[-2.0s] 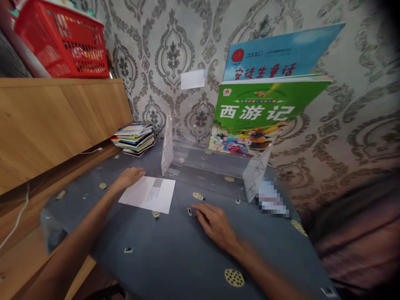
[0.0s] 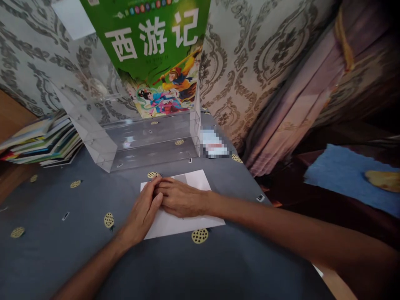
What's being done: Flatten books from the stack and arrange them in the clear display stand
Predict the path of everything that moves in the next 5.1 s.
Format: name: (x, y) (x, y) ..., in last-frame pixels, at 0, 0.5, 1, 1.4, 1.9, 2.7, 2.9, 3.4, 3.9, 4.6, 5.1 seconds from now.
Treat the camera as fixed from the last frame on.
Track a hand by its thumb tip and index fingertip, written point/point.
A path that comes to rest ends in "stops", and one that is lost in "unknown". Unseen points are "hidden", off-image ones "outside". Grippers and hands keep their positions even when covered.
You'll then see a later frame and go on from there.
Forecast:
white booklet with gray stripe: (181, 205) (179, 204) (182, 206) (180, 208) (184, 209) (191, 213) (187, 214) (181, 210) (175, 215) (177, 218) (162, 248)
left hand: (162, 193)/(162, 177) (167, 199)/(163, 178) (176, 208)/(173, 183) (160, 200)/(152, 180) (163, 198)/(170, 185) (207, 230)/(225, 223) (208, 235)/(226, 229) (147, 197)/(154, 184) (129, 236)/(142, 227) (144, 239)/(148, 233) (154, 205)/(159, 198)
right hand: (157, 206)/(155, 203) (183, 194)/(173, 184) (206, 190)/(197, 179) (206, 190)/(197, 178) (211, 183)/(200, 167) (213, 181)/(205, 161) (210, 184)/(203, 164) (207, 188)/(199, 170) (206, 189)/(198, 174) (206, 191)/(199, 181) (204, 291)/(191, 274)

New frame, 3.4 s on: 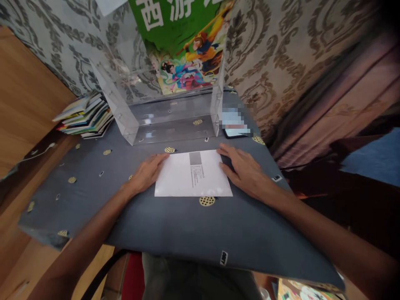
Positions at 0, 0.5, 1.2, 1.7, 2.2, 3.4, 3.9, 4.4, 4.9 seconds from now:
white booklet with gray stripe: (193, 173) (191, 174) (192, 176) (178, 191) (179, 187) (181, 188) (180, 187) (183, 188) (189, 184)
left hand: (164, 165)/(171, 157) (149, 191)/(159, 186) (160, 195)/(164, 192) (170, 172)/(175, 168) (167, 165)/(174, 157) (162, 162)/(166, 150) (162, 215)/(164, 174) (178, 228)/(182, 185) (197, 221)/(198, 182)
right hand: (221, 164)/(215, 146) (220, 164)/(214, 151) (219, 166)/(214, 157) (206, 233)/(197, 222) (179, 209)/(177, 210) (198, 166)/(191, 158) (201, 168)/(195, 158) (208, 162)/(199, 157) (212, 159)/(202, 154)

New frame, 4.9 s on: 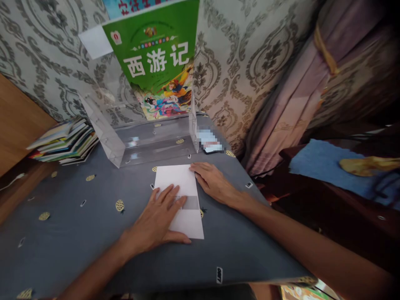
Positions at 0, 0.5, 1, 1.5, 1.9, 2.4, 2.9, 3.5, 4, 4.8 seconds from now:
white booklet with gray stripe: (177, 201) (178, 201) (178, 202) (179, 201) (178, 200) (178, 199) (178, 196) (178, 199) (176, 200) (170, 216)
left hand: (189, 239)/(186, 197) (184, 184)/(184, 173) (195, 180)/(199, 170) (196, 181)/(200, 170) (196, 181)/(201, 175) (201, 201)/(200, 175) (199, 220)/(202, 183) (201, 236)/(203, 189) (212, 243)/(202, 193) (166, 223)/(168, 191)
right hand: (196, 174)/(187, 171) (202, 170)/(191, 166) (203, 169)/(192, 161) (202, 169)/(191, 164) (200, 170)/(191, 167) (200, 171)/(191, 168) (201, 170)/(192, 167) (200, 173)/(191, 172) (197, 184)/(188, 183) (200, 265)/(187, 230)

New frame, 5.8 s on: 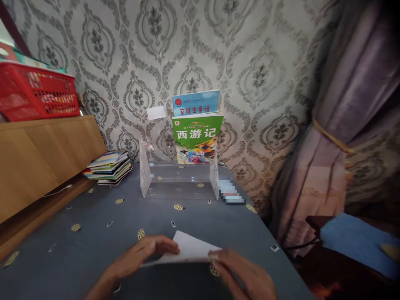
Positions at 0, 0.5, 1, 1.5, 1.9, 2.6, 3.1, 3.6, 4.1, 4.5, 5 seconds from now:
white booklet with gray stripe: (186, 252) (191, 198) (189, 184) (197, 149) (201, 137) (202, 140) (202, 140) (201, 139) (198, 137) (199, 142) (198, 142)
left hand: (158, 241)/(175, 248) (177, 197)/(177, 200) (176, 186)/(175, 187) (180, 154)/(180, 156) (183, 141)/(181, 147) (183, 141)/(184, 140) (183, 141)/(183, 144) (183, 137)/(184, 141) (180, 140)/(180, 144) stops
right hand: (216, 265)/(206, 261) (206, 186)/(207, 194) (201, 173)/(203, 179) (213, 146)/(211, 149) (222, 137)/(218, 141) (223, 137)/(216, 135) (222, 139)/(216, 137) (215, 142)/(213, 138) (215, 144)/(212, 141) (216, 146)/(214, 140) (215, 147)/(213, 140)

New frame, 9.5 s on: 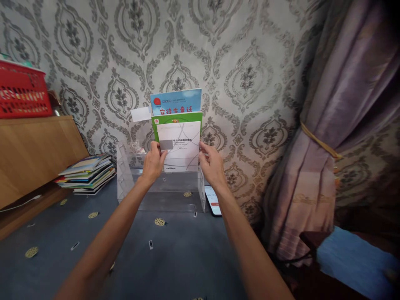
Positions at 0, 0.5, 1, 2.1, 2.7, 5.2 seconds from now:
blue book with cream panel: (84, 165) (84, 165) (84, 165) (84, 165) (79, 166) (67, 207)
left hand: (164, 152)/(161, 147) (164, 153)/(161, 148) (165, 154)/(160, 147) (160, 161)/(155, 153) (98, 170)/(94, 164) (78, 224)/(86, 216)
right hand: (200, 153)/(196, 142) (200, 153)/(195, 144) (200, 153)/(195, 144) (206, 151)/(199, 147) (211, 145)/(205, 140) unknown

